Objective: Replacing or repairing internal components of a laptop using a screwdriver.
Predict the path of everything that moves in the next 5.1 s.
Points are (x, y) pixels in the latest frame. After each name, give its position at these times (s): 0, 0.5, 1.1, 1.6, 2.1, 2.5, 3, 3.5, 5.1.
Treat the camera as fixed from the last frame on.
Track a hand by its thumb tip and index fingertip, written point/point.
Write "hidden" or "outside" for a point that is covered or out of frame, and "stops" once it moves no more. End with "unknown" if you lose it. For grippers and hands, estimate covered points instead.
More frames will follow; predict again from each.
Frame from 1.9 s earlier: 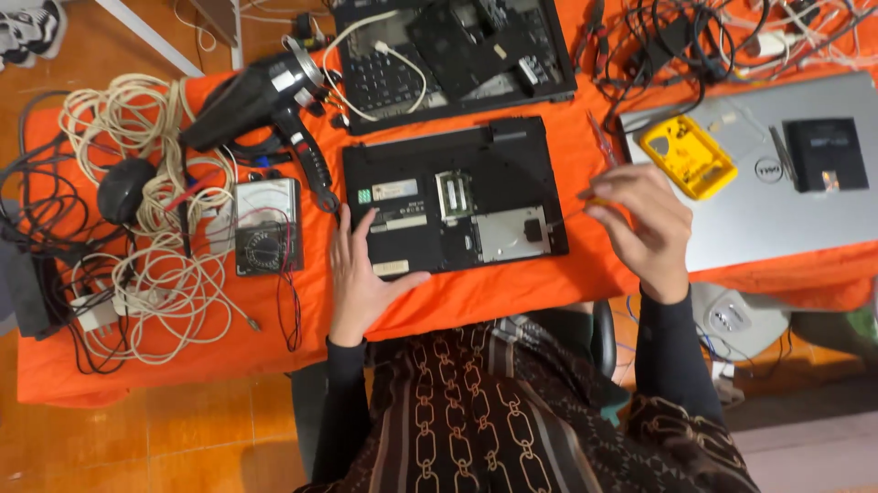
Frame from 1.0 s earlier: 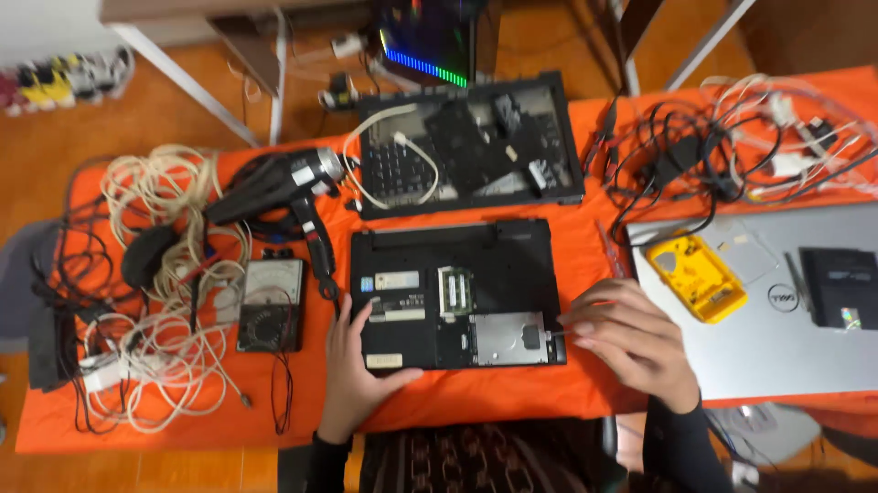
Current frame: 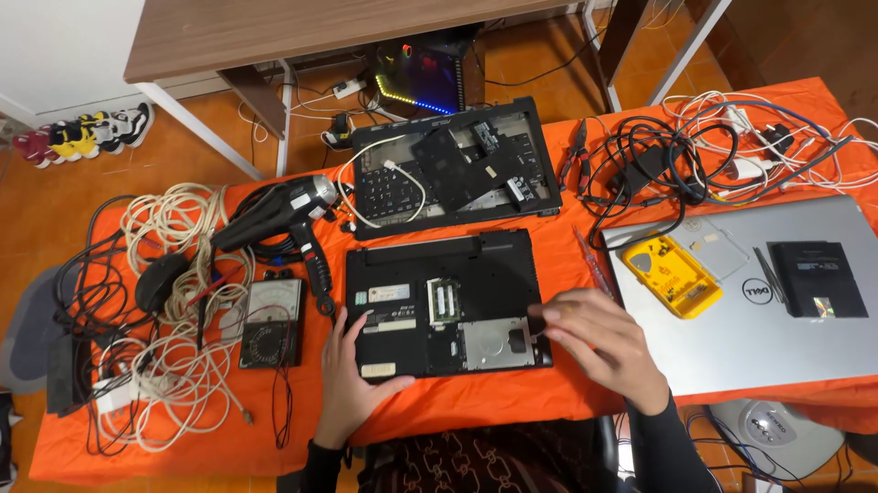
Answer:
yellow and red screwdriver: (543, 333) (602, 302) (585, 293) (635, 282) (761, 282) (762, 284) (734, 275) (718, 276) (722, 273)
left hand: (410, 379)/(362, 317) (404, 389)/(355, 325) (384, 371)/(341, 316) (368, 367)/(329, 318) (366, 334)/(335, 288) (373, 351)/(338, 294) (355, 334)/(333, 294) (363, 339)/(342, 300) (389, 355)/(353, 297)
right hand: (549, 332)/(547, 309) (611, 310)/(641, 271) (589, 296)/(613, 258) (631, 293)/(668, 258) (814, 291)/outside (858, 296)/outside (856, 284)/(877, 282) (845, 288)/(857, 294) (843, 280)/(854, 279)

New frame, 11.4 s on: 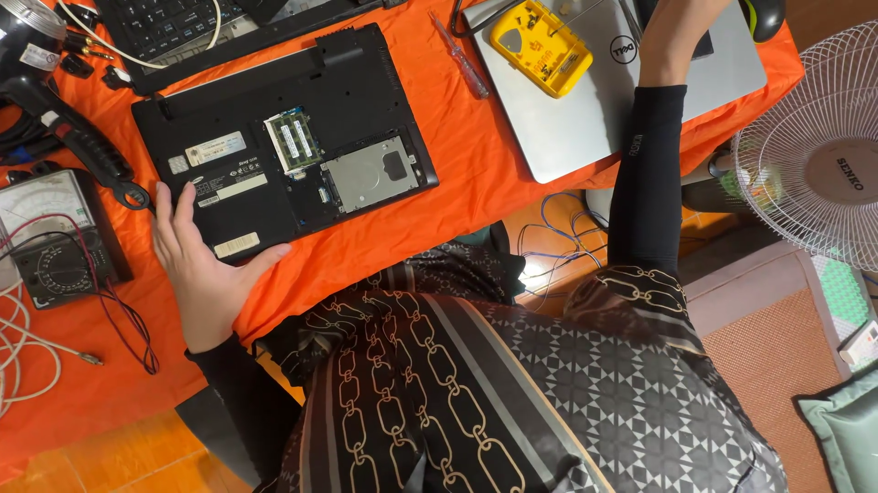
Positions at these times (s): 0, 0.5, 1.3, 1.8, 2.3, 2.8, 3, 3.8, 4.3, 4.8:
yellow and red screwdriver: hidden hidden (498, 21) (403, 64) (406, 72) (398, 85) (398, 86) (396, 91) stops
left hand: (287, 245)/(188, 187) (286, 245)/(188, 187) (291, 239)/(186, 183) (282, 233)/(171, 174) (275, 226)/(142, 167) (275, 222)/(142, 160) stops

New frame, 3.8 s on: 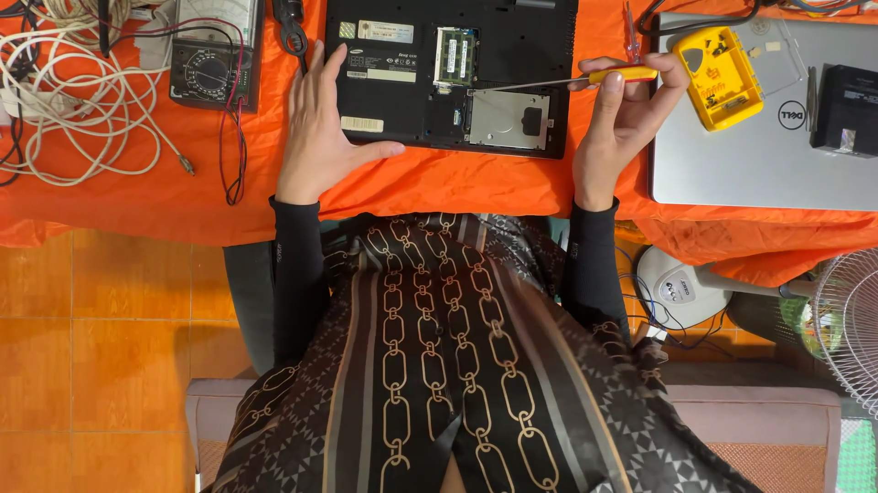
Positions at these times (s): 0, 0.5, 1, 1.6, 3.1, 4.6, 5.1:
yellow and red screwdriver: (579, 81) (577, 80) (577, 79) (576, 81) (577, 86) (504, 17) (511, 5)
left hand: (400, 150)/(335, 46) (400, 150)/(336, 45) (401, 149)/(337, 44) (400, 150)/(337, 44) (401, 149)/(336, 43) (391, 145)/(330, 37) (386, 139)/(321, 30)
right hand: (613, 73)/(641, 63) (613, 75)/(644, 59) (614, 73)/(642, 61) (611, 76)/(640, 61) (610, 83)/(642, 73) outside outside

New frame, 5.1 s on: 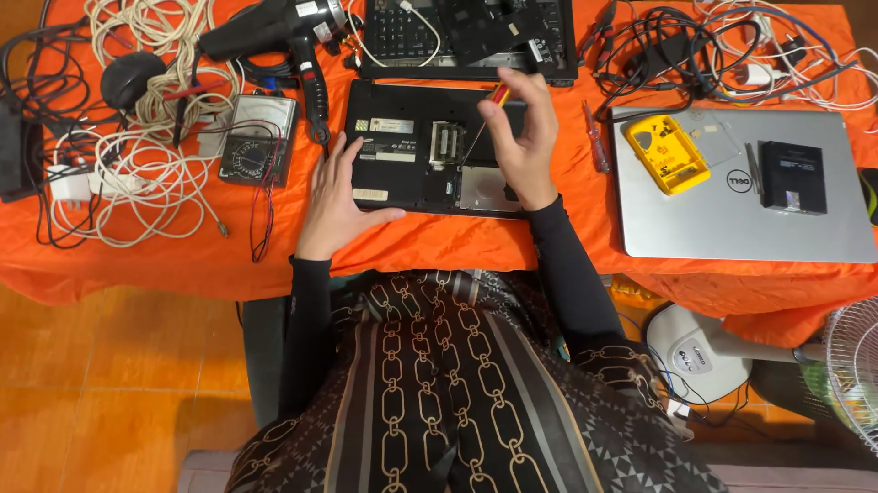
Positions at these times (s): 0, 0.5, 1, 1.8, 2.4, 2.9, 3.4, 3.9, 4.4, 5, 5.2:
right hand: (486, 102)/(503, 69) (483, 104)/(500, 71) (488, 100)/(501, 69) (487, 98)/(504, 60) (486, 98)/(504, 61) (486, 98)/(500, 66) (491, 96)/(497, 67) (490, 103)/(494, 65) (491, 103)/(496, 63) (482, 103)/(488, 64) (476, 105)/(481, 69)

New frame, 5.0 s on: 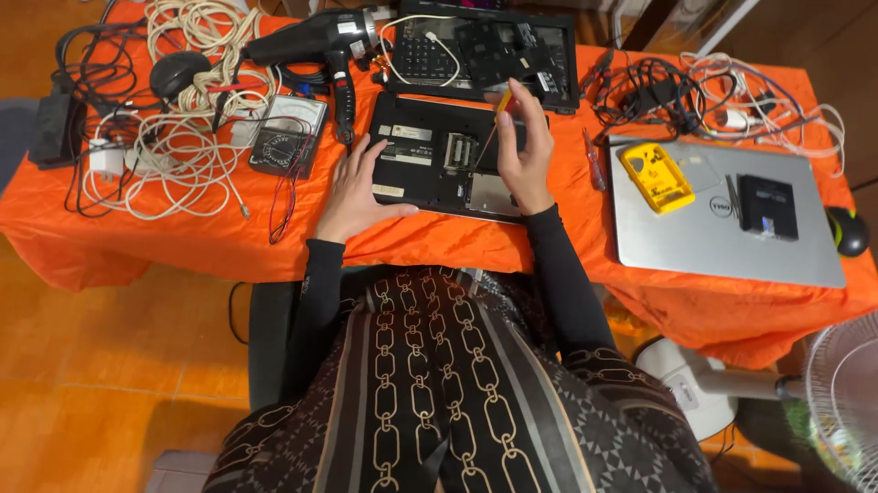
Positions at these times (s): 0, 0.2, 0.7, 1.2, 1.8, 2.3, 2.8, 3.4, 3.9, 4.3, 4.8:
right hand: (502, 114)/(510, 80) (497, 116)/(504, 85) (504, 114)/(508, 84) (500, 105)/(499, 73) (504, 102)/(497, 76) (512, 101)/(505, 76) (500, 110)/(507, 81) (500, 110)/(504, 85) (494, 114)/(501, 87) stops

